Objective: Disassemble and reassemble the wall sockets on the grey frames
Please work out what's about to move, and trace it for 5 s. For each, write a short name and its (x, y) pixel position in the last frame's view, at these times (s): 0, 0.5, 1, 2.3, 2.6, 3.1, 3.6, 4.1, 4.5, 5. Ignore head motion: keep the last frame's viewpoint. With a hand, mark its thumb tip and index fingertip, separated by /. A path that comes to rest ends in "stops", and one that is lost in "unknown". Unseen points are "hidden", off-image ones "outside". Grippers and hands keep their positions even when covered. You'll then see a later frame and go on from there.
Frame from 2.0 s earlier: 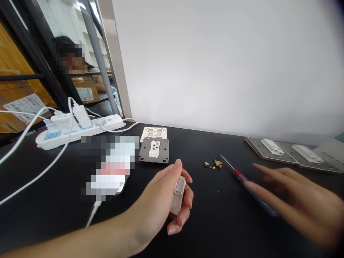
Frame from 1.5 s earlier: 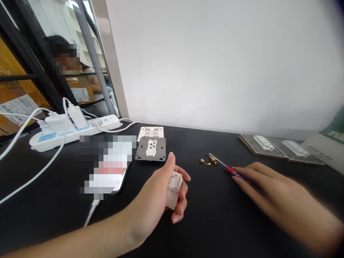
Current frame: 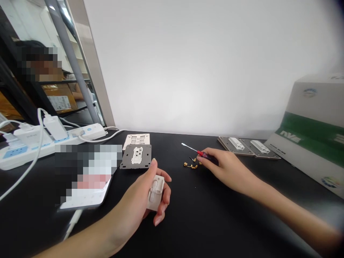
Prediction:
white socket module cover: (156, 193) (152, 190) (154, 188) (154, 185) (153, 186) (152, 186) (154, 186) (156, 186) (154, 186) (158, 189)
red and blue screwdriver: (204, 155) (189, 168) (166, 189) (207, 158) (211, 163) stops
small white plastic shutter: hidden hidden hidden (155, 181) (155, 180) (154, 179) (186, 152) (193, 162) stops
left hand: (156, 157)/(169, 181) (148, 154)/(162, 176) (152, 156)/(158, 184) (148, 156)/(161, 172) (145, 155)/(161, 179) (146, 156)/(161, 179) (148, 156)/(164, 173) (149, 156)/(165, 175) (147, 155)/(164, 179) (158, 169)/(169, 174)

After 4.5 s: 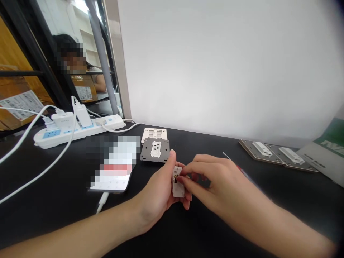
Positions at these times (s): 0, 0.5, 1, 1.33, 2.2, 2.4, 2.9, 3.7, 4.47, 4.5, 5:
white socket module cover: (178, 182) (181, 185) (206, 158) (204, 157) (207, 158) stops
grey socket frame: (155, 150) (155, 150) (155, 150) (155, 150) (158, 152) (168, 164) (178, 172) stops
brass terminal block: hidden hidden hidden hidden hidden hidden (221, 166) (205, 180) (207, 181) (206, 179) (196, 175)
left hand: (172, 150)/(191, 176) (183, 165)/(193, 172) (214, 154)/(206, 157) (215, 152)/(202, 152) (165, 166)/(158, 164) (178, 181)/(169, 176) (185, 193)/(181, 184) (207, 178)/(214, 191) (206, 180)/(205, 188) (205, 179)/(203, 187) (193, 177)/(194, 180)
right hand: (189, 178)/(190, 197) (211, 158)/(211, 161) (226, 165)/(224, 169) (230, 164)/(228, 170) (233, 163)/(227, 164) (229, 168)/(222, 167) (227, 166)/(222, 166) (215, 187)/(207, 179) (226, 170)/(218, 160) (229, 163)/(221, 155) (220, 171)/(213, 171)

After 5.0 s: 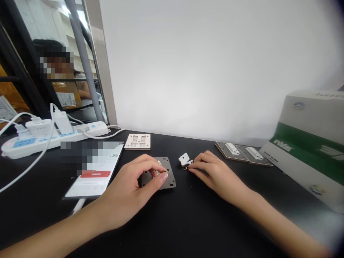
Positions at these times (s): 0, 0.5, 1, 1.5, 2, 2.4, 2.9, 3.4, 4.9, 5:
brass terminal block: (167, 173) (168, 173) (174, 181) (173, 182) (172, 181) (173, 184) (177, 187) (173, 180) (174, 183) (174, 184)
brass contact clip: (188, 168) (186, 168) (177, 178) (176, 184) (176, 182) (174, 184) (179, 187) (175, 180) (176, 184) (176, 184)
left hand: (165, 175)/(166, 177) (166, 174)/(169, 177) (164, 180)/(177, 174) (163, 181)/(178, 174) (165, 182)/(178, 175) (162, 182)/(177, 175) (169, 186)/(181, 183) (164, 180)/(175, 175) (166, 182)/(176, 178) (166, 182)/(178, 177)
right hand: (193, 169)/(188, 170) (190, 171)/(186, 167) (180, 177)/(177, 174) (178, 188)/(174, 184) (184, 189)/(178, 185) (177, 181)/(174, 189) (179, 176)/(190, 199) (176, 185)/(175, 180) (176, 184)/(174, 186) (176, 185)/(176, 193)

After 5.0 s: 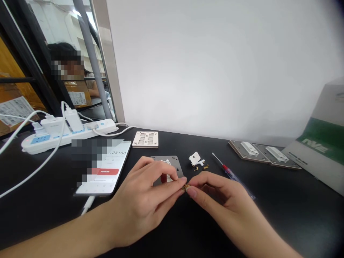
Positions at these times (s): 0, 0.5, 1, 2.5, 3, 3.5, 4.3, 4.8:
brass terminal block: (186, 186) (186, 186) (184, 186) (215, 153) hidden hidden hidden hidden
left hand: (177, 184)/(190, 180) (176, 184)/(190, 180) (176, 185)/(190, 179) (181, 178)/(189, 170) (199, 155)/(189, 156) (205, 170)/(203, 170) (214, 165)/(207, 164) (224, 157)/(219, 159)
right hand: (187, 188)/(188, 197) (190, 185)/(188, 193) (188, 186)/(187, 193) (218, 156)/(215, 158) (219, 159)/(217, 161) (218, 161)/(217, 163) (222, 158)/(220, 160) (230, 151)/(226, 153)

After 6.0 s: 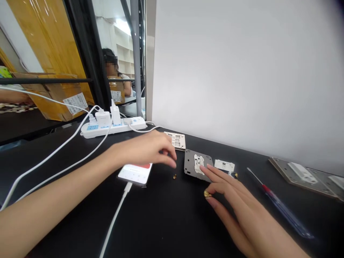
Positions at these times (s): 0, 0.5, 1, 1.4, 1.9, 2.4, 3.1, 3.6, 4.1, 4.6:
brass terminal block: (206, 193) (212, 194) (213, 191) (214, 192) (219, 189) (221, 189) (226, 187) (220, 189) stops
brass contact clip: (209, 195) (215, 196) (216, 193) (217, 193) (221, 191) hidden hidden (222, 190) stops
small brass screw: (175, 176) (175, 176) (173, 177) (172, 178) hidden hidden (206, 177) (214, 180) (216, 182) (218, 183)
left hand: (177, 166)/(175, 162) (165, 132)/(161, 123) (177, 175)/(172, 179) (175, 172)/(167, 172) (185, 175)/(184, 180) (202, 178)/(205, 188) (205, 175)/(202, 185) (209, 179)/(213, 181) (208, 181)/(212, 183) (212, 185)/(213, 186)
right hand: (212, 202)/(207, 197) (218, 204)/(211, 195) (220, 201)/(216, 196) (221, 199)/(217, 195) (226, 198)/(222, 193) (229, 196)/(220, 193) (234, 195)/(221, 184) (228, 195)/(220, 188) stops

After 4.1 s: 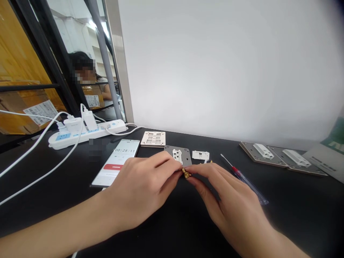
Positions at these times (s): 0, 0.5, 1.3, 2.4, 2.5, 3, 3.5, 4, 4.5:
brass terminal block: (187, 175) (187, 174) (192, 176) (190, 178) (190, 179) (190, 177) (190, 175) (187, 174) (200, 163)
left hand: (175, 170)/(180, 172) (178, 173)/(181, 174) (192, 173)/(189, 183) (190, 177)/(185, 168) (190, 176)/(186, 167) (191, 178)/(190, 182) (191, 178)/(189, 181) (188, 176)/(185, 181) (198, 162)/(197, 163)
right hand: (193, 178)/(188, 174) (194, 178)/(187, 173) (195, 178)/(190, 176) (195, 182)/(189, 179) (194, 182)/(189, 179) (197, 181)/(192, 182) (195, 176)/(193, 176) (191, 177)/(188, 174) (202, 163)/(201, 168)

